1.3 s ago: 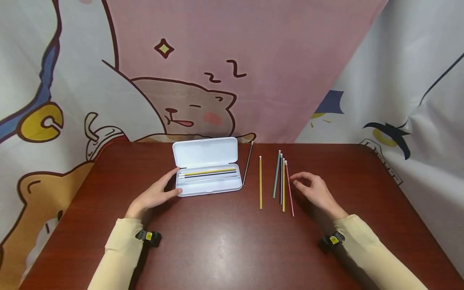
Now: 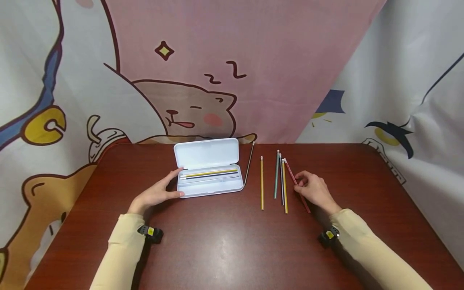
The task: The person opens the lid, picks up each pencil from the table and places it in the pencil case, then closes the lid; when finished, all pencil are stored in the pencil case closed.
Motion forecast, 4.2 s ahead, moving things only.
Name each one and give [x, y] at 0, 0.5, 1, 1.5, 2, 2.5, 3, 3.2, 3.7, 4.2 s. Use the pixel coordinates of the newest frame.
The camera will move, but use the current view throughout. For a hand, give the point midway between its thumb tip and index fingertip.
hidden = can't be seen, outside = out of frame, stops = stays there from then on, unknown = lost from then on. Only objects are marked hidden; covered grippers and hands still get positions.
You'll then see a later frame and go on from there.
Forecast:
red pencil: [297, 185] [302, 184] [298, 179] [279, 174] [263, 172] [242, 172] [228, 174] [221, 173] [208, 175] [209, 178]
right hand: [301, 183] [307, 182] [304, 180] [288, 178] [271, 174] [251, 174] [234, 174] [229, 174] [217, 175] [219, 173]

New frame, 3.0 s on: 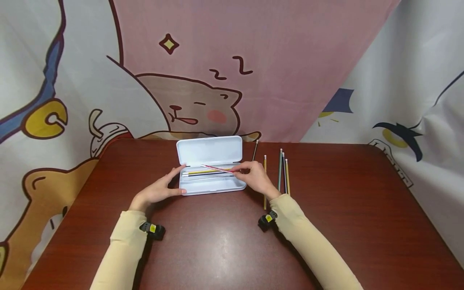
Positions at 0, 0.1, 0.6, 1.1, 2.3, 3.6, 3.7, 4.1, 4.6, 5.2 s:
red pencil: [231, 172] [224, 171] [211, 173] stops
right hand: [238, 173] [232, 172] [220, 173] [222, 172] [250, 173] [298, 176] [300, 177] [302, 179] [296, 180] [296, 179]

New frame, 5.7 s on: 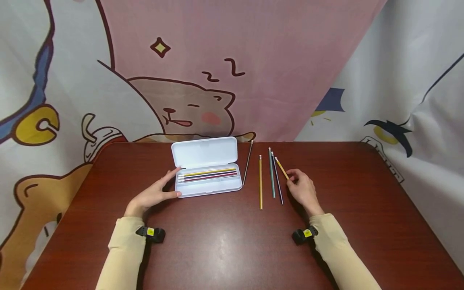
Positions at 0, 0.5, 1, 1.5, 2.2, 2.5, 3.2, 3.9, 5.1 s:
yellow pencil: [290, 180] [289, 182] [280, 180] [261, 177] [241, 178] [233, 178] [215, 171] [207, 179] [207, 179]
right hand: [294, 177] [295, 178] [284, 179] [267, 177] [248, 178] [239, 177] [220, 171] [212, 176] [223, 175]

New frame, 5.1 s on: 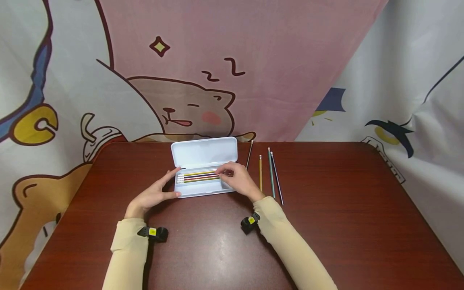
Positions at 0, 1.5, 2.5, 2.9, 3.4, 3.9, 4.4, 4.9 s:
dark blue pencil: [278, 178] [278, 178] [280, 176] [284, 175] [284, 173] [266, 170] [246, 170] [228, 171]
right hand: [223, 175] [286, 180] [286, 178] [290, 177] [293, 176] [277, 175] [258, 173] [237, 171]

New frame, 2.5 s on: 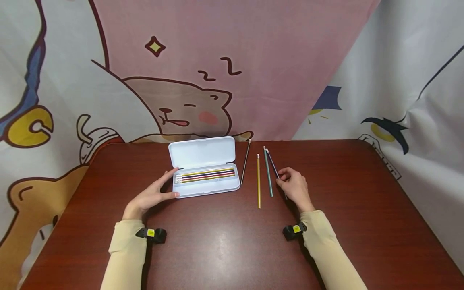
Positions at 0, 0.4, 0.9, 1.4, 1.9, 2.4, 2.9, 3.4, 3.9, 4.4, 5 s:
dark blue pencil: [277, 174] [281, 173] [281, 171] [263, 169] [244, 169] [226, 170] [209, 174] [204, 178] stops
right hand: [284, 177] [288, 175] [291, 174] [275, 173] [255, 172] [235, 170] [219, 174] [217, 176] [225, 173] [240, 173] [262, 171]

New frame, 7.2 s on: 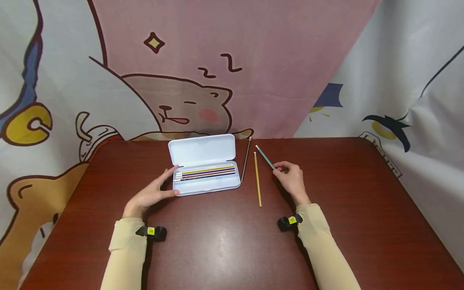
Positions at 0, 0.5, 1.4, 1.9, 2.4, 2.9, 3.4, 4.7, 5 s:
teal green pencil: [274, 168] [265, 168] [232, 177] [211, 177] [205, 177] stops
right hand: [280, 169] [272, 170] [243, 179] [225, 176] [217, 174] [215, 173] [222, 170] [265, 169] [267, 171]

